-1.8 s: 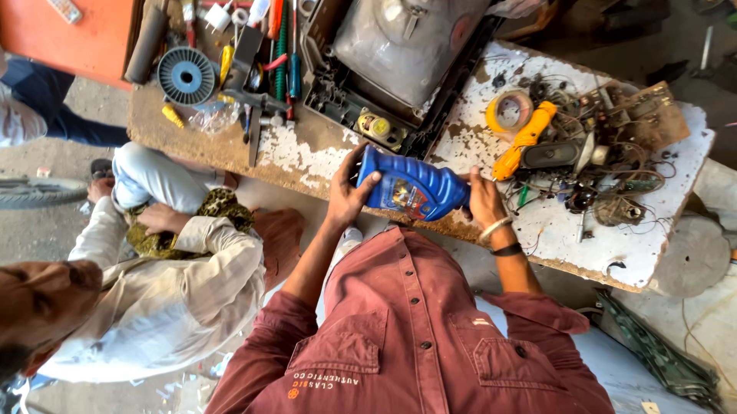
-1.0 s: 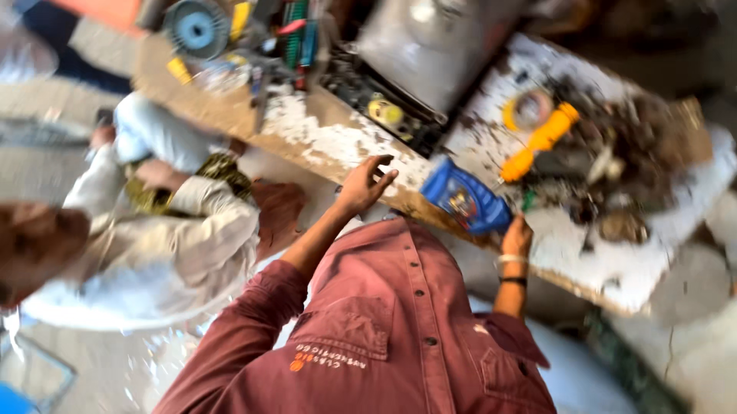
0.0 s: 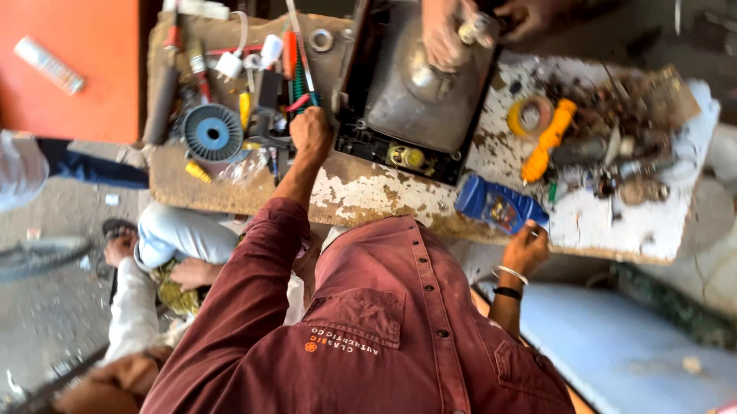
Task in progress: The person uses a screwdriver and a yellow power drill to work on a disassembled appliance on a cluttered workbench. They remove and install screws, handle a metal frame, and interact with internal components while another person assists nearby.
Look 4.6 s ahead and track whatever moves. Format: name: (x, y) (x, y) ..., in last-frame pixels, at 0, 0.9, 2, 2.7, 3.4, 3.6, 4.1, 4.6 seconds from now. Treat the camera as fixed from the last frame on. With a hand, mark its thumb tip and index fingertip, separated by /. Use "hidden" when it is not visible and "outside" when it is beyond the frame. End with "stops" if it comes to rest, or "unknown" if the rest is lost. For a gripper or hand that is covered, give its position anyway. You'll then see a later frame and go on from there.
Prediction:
long blue-handled screwdriver: (307, 76) (338, 150) (417, 168) (381, 165) (386, 203) (387, 199) (394, 192) (417, 191)
left hand: (319, 120)/(318, 122) (362, 198)/(362, 187) (393, 144)/(391, 135) (392, 176)/(384, 150) (387, 206)/(387, 188) (387, 202)/(390, 191) (392, 200)/(394, 190) (323, 172)/(314, 160)
right hand: (530, 217)/(530, 224) (510, 209)/(515, 204) (448, 212)/(456, 197) (457, 201)/(466, 180) (386, 213)/(368, 187) (387, 210)/(369, 179) (392, 204)/(385, 174) (417, 196)/(423, 175)

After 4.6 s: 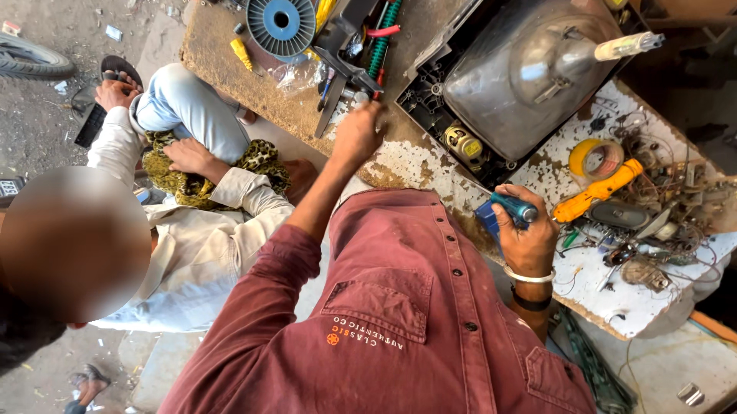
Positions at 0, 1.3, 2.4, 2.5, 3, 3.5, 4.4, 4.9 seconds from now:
long blue-handled screwdriver: (502, 201) (519, 214) (534, 203) (506, 190) (399, 149) (383, 191) (372, 155) (341, 150)
left hand: (389, 126)/(384, 109) (399, 80)/(388, 54) (455, 180)/(478, 157) (453, 179)/(470, 165) (430, 152)/(436, 148) (410, 157)/(415, 152) (402, 136)/(404, 131) (391, 127)/(396, 122)
right hand: (492, 203)/(511, 186) (504, 214)/(526, 199) (521, 203)/(547, 190) (537, 205)/(561, 192) (655, 120)/(657, 120) (631, 103)/(633, 102) (524, 173)/(528, 170) (519, 171)/(522, 164)

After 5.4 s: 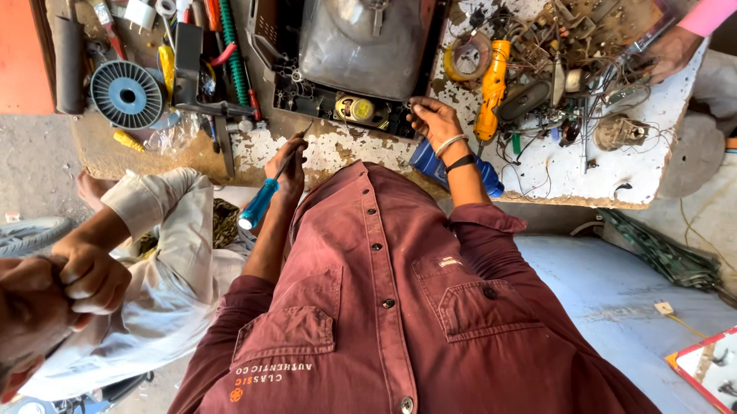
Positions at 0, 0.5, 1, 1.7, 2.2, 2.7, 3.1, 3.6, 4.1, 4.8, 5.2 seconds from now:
long blue-handled screwdriver: (269, 187) (273, 190) (298, 190) (541, 69) (509, 78) (492, 73) (488, 65) (461, 87) (457, 74) (452, 57) (460, 61)
small metal screw with washer: (411, 107) (426, 106) (438, 107) (425, 98) (417, 100) (411, 99) (412, 98) hidden hidden hidden (396, 94)
left hand: (300, 146)/(304, 141) (302, 146)/(304, 141) (325, 154)/(330, 147) (399, 126)/(409, 103) (393, 137)/(409, 100) (393, 134)/(410, 98) (392, 135)/(410, 98) (394, 134)/(416, 99) (392, 135)/(408, 93) (385, 119)/(403, 83) (388, 120)/(406, 82)
right hand: (416, 107)/(413, 102) (413, 103)/(414, 100) (433, 106)/(439, 87) (495, 77)/(497, 71) (474, 84)/(472, 81) (463, 80)/(460, 76) (459, 75)/(458, 69) (434, 93)/(448, 85) (426, 84)/(424, 74) (424, 71)/(432, 58) (434, 71)/(445, 54)

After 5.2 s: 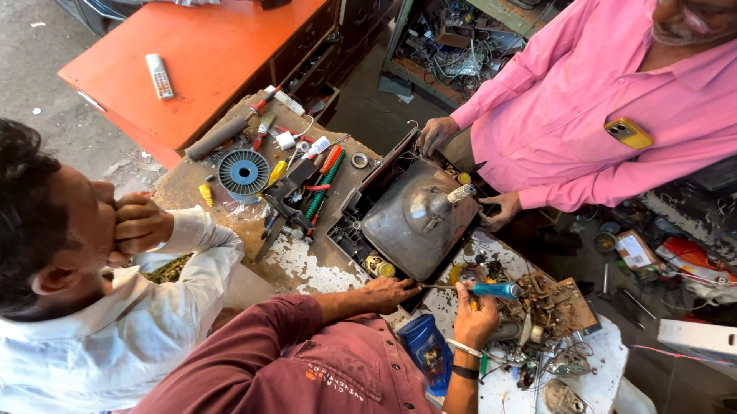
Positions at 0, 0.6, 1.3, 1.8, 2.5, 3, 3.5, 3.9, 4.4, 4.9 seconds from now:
long blue-handled screwdriver: (476, 289) (487, 293) (482, 302) (488, 295) (486, 292) (478, 287) (483, 290) (492, 296) (468, 292) (481, 286)
small metal screw with washer: (419, 285) (422, 285) (427, 290) (430, 293) (430, 292) (449, 284) (443, 283) (437, 285) (429, 289) (437, 283)
left hand: (396, 300)/(422, 285) (397, 305)/(423, 285) (391, 312)/(419, 298) (393, 320)/(417, 299) (390, 318)/(410, 298) (355, 290)/(352, 296) (354, 284)/(351, 294) (352, 282)/(349, 292) (353, 276)/(351, 288) (359, 269)/(358, 282)
right hand: (459, 284)/(469, 280) (475, 286)/(523, 279) (482, 309)/(495, 283) (477, 295)/(501, 268) (477, 280)/(504, 265) (476, 293)/(487, 268) (484, 286)/(496, 272) (492, 278)/(486, 293) (495, 272)/(485, 278) (512, 272)/(497, 278)

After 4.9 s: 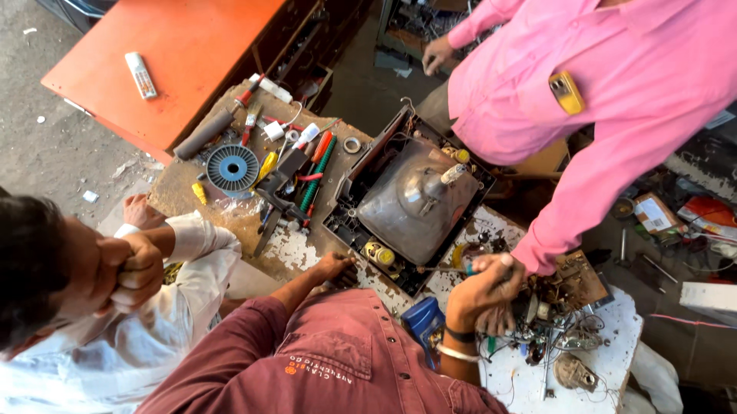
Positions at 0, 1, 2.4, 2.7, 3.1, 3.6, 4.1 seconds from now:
long blue-handled screwdriver: (466, 268) (480, 271) hidden hidden (462, 247) (462, 248) (523, 336)
small metal screw with washer: (420, 269) hidden hidden hidden (411, 263) (406, 266) hidden
left hand: (353, 257)/(354, 270) (454, 311)/(464, 259) (374, 269)/(373, 273) (375, 269)/(375, 275) (378, 273)/(378, 280) (405, 275)/(401, 267) (406, 274)/(399, 267)
right hand: (498, 251)/(483, 257) (466, 265)/(482, 248) unknown

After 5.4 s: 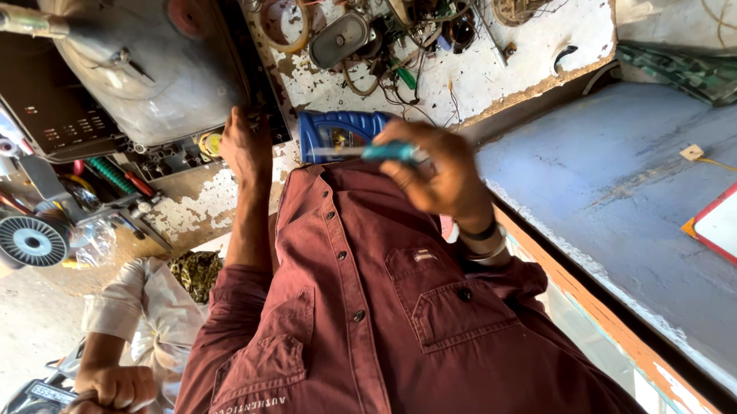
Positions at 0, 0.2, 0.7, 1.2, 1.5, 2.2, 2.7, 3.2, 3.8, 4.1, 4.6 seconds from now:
long blue-handled screwdriver: (373, 152) (337, 189) (305, 129) (237, 146) (255, 149) (261, 166) (273, 185) (265, 191) (244, 195) (246, 156) (229, 148)
left hand: (262, 112)/(249, 113) (259, 103)/(249, 108) (307, 146)/(295, 165) (250, 155)/(246, 174) (261, 160)/(256, 182) (271, 172)/(268, 187) (279, 190)/(284, 204) (272, 198)/(279, 209) (256, 195)/(266, 210) (262, 156)/(265, 162) (250, 146)/(255, 159)
right hand: (385, 161)/(385, 131) (342, 202)/(335, 168) (350, 98)/(354, 42) outside outside outside outside outside outside outside outside

